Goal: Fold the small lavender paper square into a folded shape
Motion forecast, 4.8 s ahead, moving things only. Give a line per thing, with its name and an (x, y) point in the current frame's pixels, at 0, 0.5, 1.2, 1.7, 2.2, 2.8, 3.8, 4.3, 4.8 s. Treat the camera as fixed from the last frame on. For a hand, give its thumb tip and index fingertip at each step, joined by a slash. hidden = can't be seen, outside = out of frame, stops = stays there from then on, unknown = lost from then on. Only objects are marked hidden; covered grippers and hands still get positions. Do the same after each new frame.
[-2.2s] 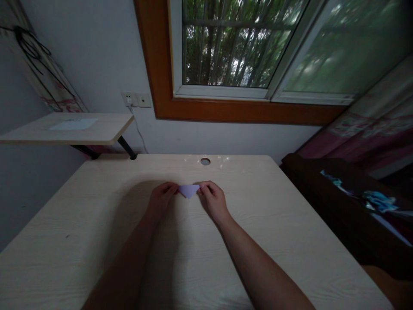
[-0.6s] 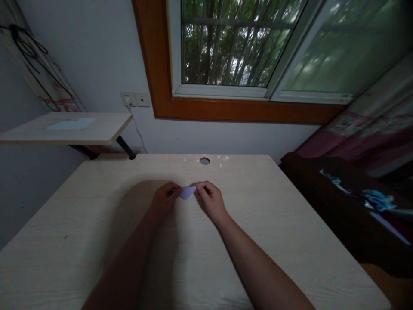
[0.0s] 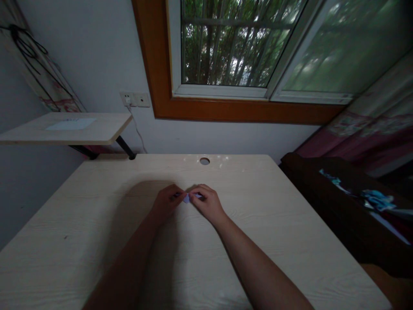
lavender paper square: (187, 198) (185, 192) (185, 196) (188, 189) (188, 190) (188, 192) (189, 192) (188, 189) (187, 187)
left hand: (185, 195)/(184, 198) (180, 190)/(179, 193) (183, 193)/(182, 195) (173, 186)/(174, 188) (182, 192)/(183, 184) (186, 198)/(186, 186) (186, 198)/(185, 189) (186, 196)/(183, 188) (183, 192)/(181, 184)
right hand: (191, 195)/(189, 197) (200, 186)/(198, 188) (193, 192)/(191, 193) (200, 188)/(197, 188) (198, 188)/(196, 189) (198, 188)/(196, 189) (198, 187)/(196, 190) (195, 189)/(192, 196) (194, 193)/(190, 195)

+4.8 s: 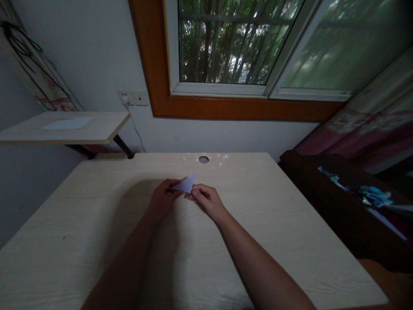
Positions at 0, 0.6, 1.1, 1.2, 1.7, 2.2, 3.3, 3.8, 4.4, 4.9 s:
lavender paper square: (187, 185) (188, 187) (191, 188) (192, 188) (185, 194) (184, 190) (185, 194) stops
left hand: (182, 191)/(180, 183) (184, 193)/(182, 185) (186, 195)/(185, 189) (185, 194)/(186, 189) (183, 192)/(182, 194) (178, 186)/(178, 190) (182, 192)/(182, 188) (182, 191)/(180, 185) (181, 191)/(182, 187) (178, 187)/(179, 182)
right hand: (193, 191)/(189, 194) (192, 193)/(189, 194) (192, 192)/(191, 193) (191, 192)/(190, 194) (186, 199)/(187, 202) (190, 191)/(190, 194) (193, 189)/(191, 191) (196, 186)/(193, 190) (187, 194)/(186, 194) (190, 193)/(188, 193)

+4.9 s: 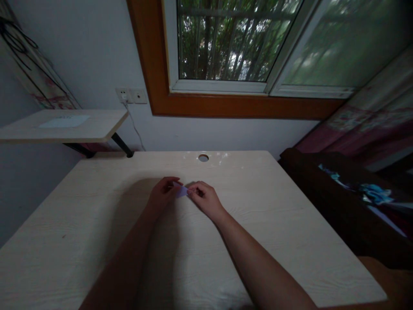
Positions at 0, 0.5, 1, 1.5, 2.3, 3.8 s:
lavender paper square: (182, 191) (187, 192) (187, 190) (188, 185) (188, 191) (189, 185)
left hand: (177, 186)/(178, 181) (185, 192)/(184, 191) (181, 189)/(181, 189) (170, 180)/(170, 180) (183, 191)/(183, 191) (178, 186)/(178, 187)
right hand: (189, 192)/(187, 191) (190, 190)/(187, 190) (194, 187)/(191, 188) (197, 183)/(195, 184) (187, 192)/(186, 191) (199, 182)/(197, 185)

